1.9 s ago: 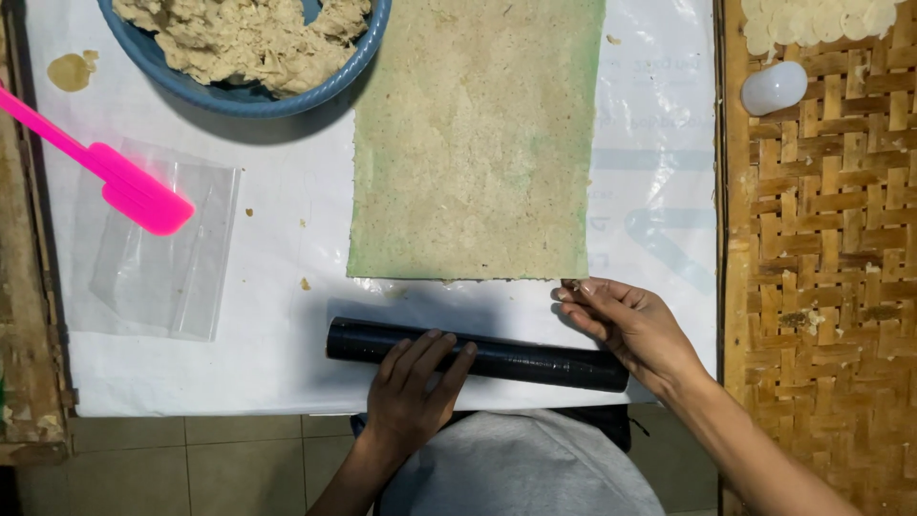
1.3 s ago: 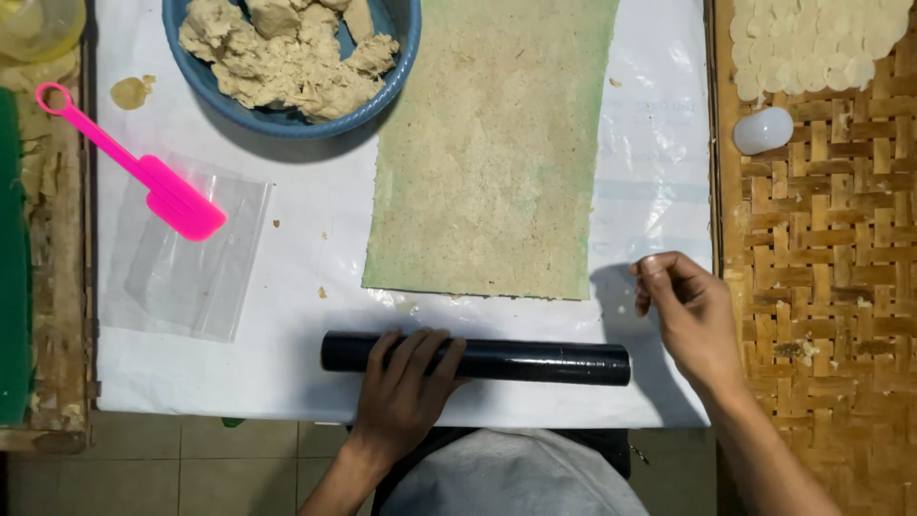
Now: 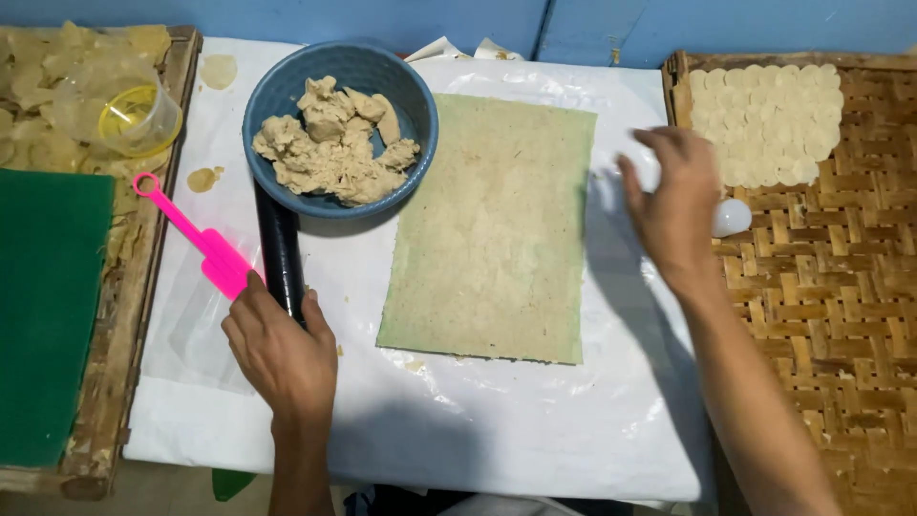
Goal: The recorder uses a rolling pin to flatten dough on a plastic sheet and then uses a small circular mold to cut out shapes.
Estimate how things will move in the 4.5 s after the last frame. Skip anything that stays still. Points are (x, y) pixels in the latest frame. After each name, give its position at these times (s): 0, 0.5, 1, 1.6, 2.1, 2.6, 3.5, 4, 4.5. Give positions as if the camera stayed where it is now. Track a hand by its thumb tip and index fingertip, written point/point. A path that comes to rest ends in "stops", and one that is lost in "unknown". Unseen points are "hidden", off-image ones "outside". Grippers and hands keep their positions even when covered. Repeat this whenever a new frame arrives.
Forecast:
black rolling pin: (284, 275) (273, 256) stops
green plastic sheet with flattened dough: (491, 226) (493, 225) (504, 214) (559, 291) stops
small white circular mold: (729, 218) (711, 217) (567, 99) (519, 151) (455, 184) (446, 183) (485, 159) (478, 184) (473, 177)
left hand: (312, 298)/(255, 275) (412, 290)/(385, 282) (448, 314)/(416, 289) (461, 337)/(452, 324) (420, 196)/(438, 178) (421, 199)/(439, 180) (421, 195)/(437, 181) stops
right hand: (623, 163)/(633, 138) (727, 201)/(732, 173) (547, 73)/(568, 111) (511, 124)/(518, 136) (455, 205)/(465, 163) (440, 203)/(463, 177) (487, 175)/(499, 139) (479, 201)/(491, 165) (471, 191)/(491, 170)

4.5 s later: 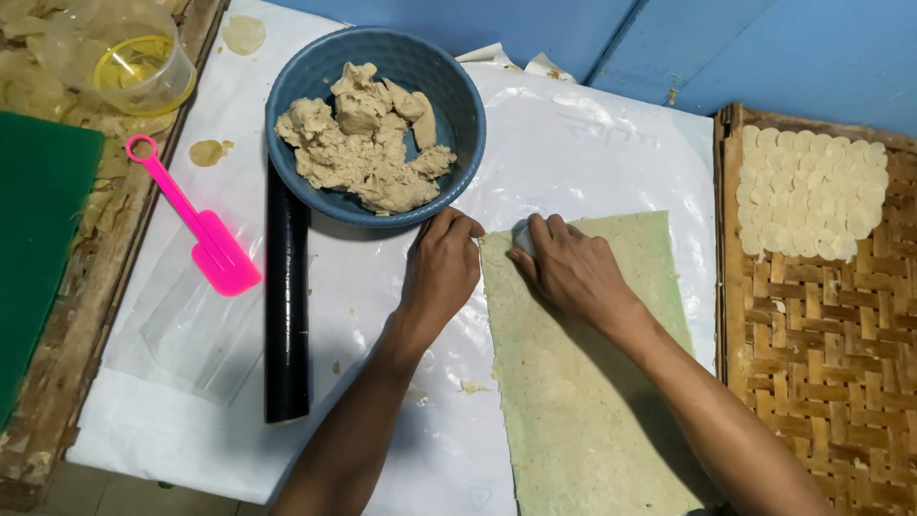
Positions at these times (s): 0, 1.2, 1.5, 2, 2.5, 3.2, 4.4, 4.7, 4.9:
small white circular mold: (527, 238) (562, 232) (561, 232) (595, 237) (602, 233) (596, 234) (633, 232) stops
right hand: (517, 250)/(538, 230) (549, 242)/(577, 230) (550, 244)/(573, 226) (588, 246)/(601, 219) (590, 246)/(607, 218) (589, 241)/(603, 227) (628, 246)/(638, 215) (617, 230)/(638, 222) (620, 237)/(637, 227)

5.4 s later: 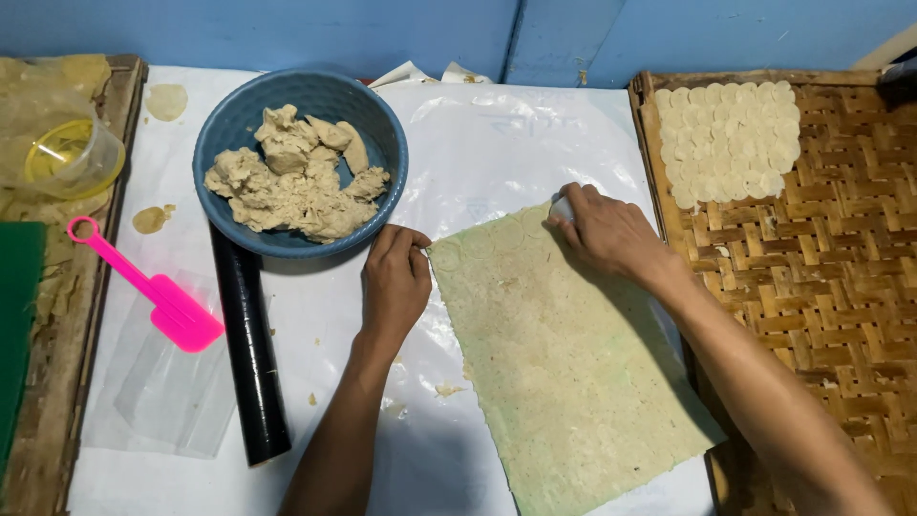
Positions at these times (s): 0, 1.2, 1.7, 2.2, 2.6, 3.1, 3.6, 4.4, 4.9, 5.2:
small white circular mold: (563, 209) (589, 200) (574, 211) (460, 286) (451, 287) (454, 285) (502, 280) (481, 270) (502, 265) (528, 266)
right hand: (558, 218)/(566, 203) (580, 209)/(604, 198) (563, 222)/(583, 194) (458, 303)/(464, 267) (449, 304)/(462, 272) (449, 300)/(462, 269) (497, 295)/(503, 260) (473, 283)/(491, 256) (498, 275)/(506, 247) (522, 285)/(527, 249)

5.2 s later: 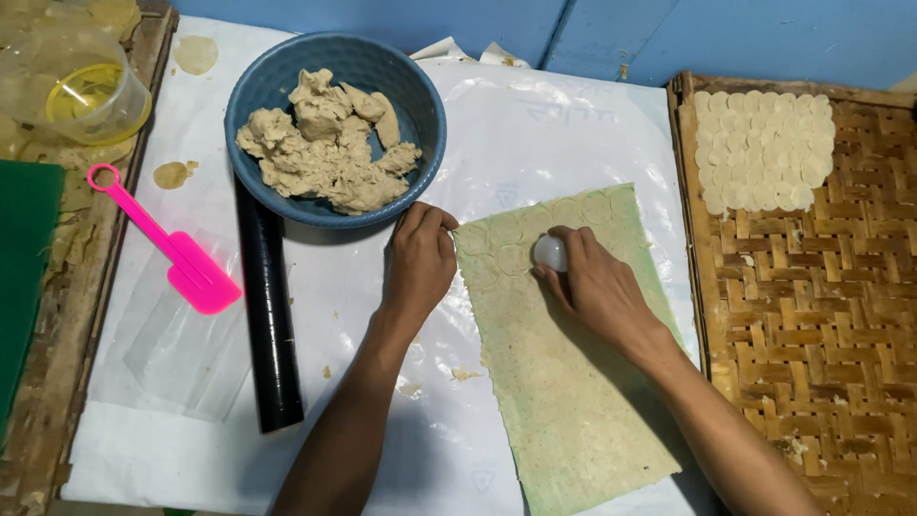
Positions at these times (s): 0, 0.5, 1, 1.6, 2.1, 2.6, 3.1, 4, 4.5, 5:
small white circular mold: (550, 252) (534, 244) (534, 244) (592, 235) (573, 241) (570, 243) (595, 237) (593, 235) (592, 236) (640, 240)
right hand: (542, 271)/(551, 235) (523, 256)/(548, 241) (527, 258)/(543, 236) (587, 245)/(596, 218) (567, 252)/(580, 229) (561, 252)/(576, 235) (586, 244)/(596, 225) (583, 241)/(601, 227) (584, 244)/(600, 229) (632, 254)/(646, 226)

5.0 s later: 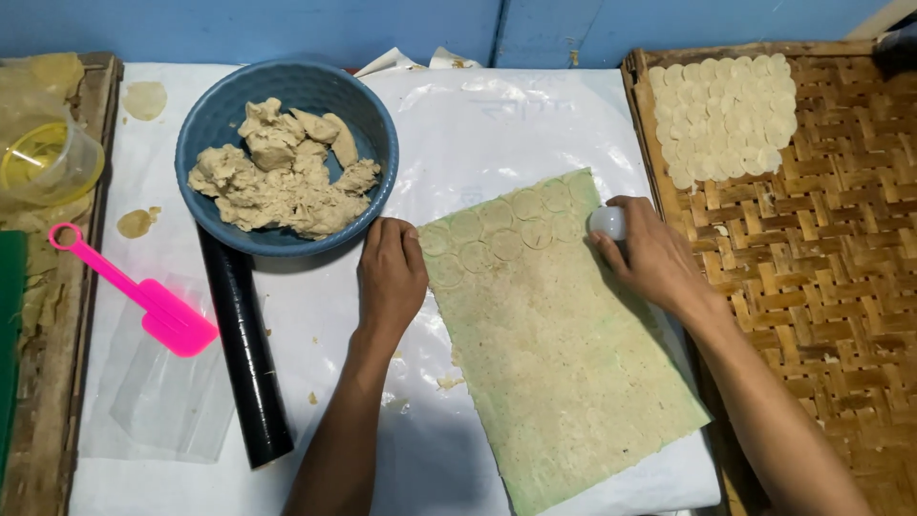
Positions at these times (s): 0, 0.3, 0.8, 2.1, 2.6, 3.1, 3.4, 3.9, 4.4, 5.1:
small white circular mold: (608, 224) (593, 219) (590, 218) (450, 303) (450, 301) (496, 292) (483, 288) (481, 289) (521, 270) (515, 271)
right hand: (601, 238)/(612, 208) (589, 229)/(596, 205) (580, 228)/(600, 213) (452, 317)/(462, 284) (447, 317)/(459, 286) (490, 307)/(496, 273) (473, 302)/(494, 273) (479, 305)/(488, 276) (516, 284)/(523, 254) (498, 284)/(526, 271)

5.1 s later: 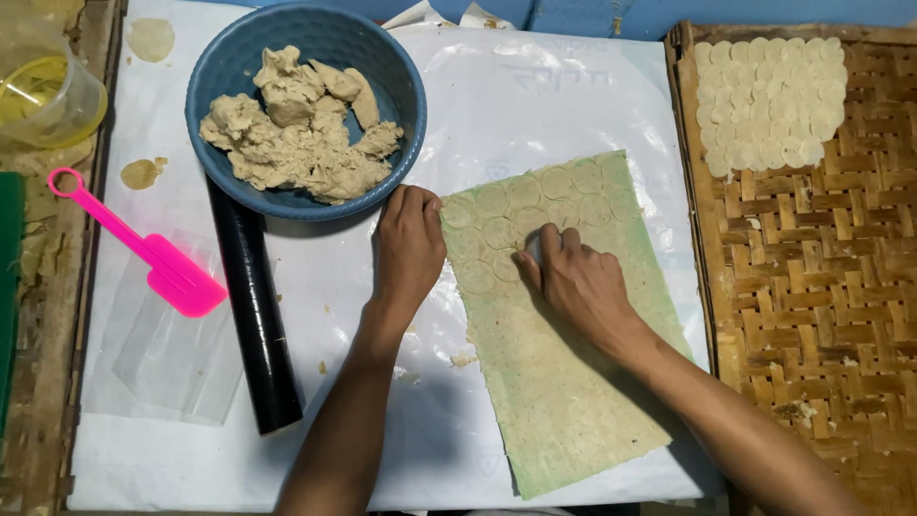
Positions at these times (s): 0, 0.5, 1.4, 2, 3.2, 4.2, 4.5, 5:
small white circular mold: (534, 247) (533, 249) (570, 240) (568, 240) (592, 229) (624, 230) (638, 227) (494, 309)
right hand: (517, 258)/(545, 247) (526, 260)/(542, 239) (555, 249)/(581, 238) (555, 251)/(571, 232) (587, 239)/(602, 222) (613, 241)/(637, 232) (629, 238)/(647, 221) (484, 327)/(494, 289)

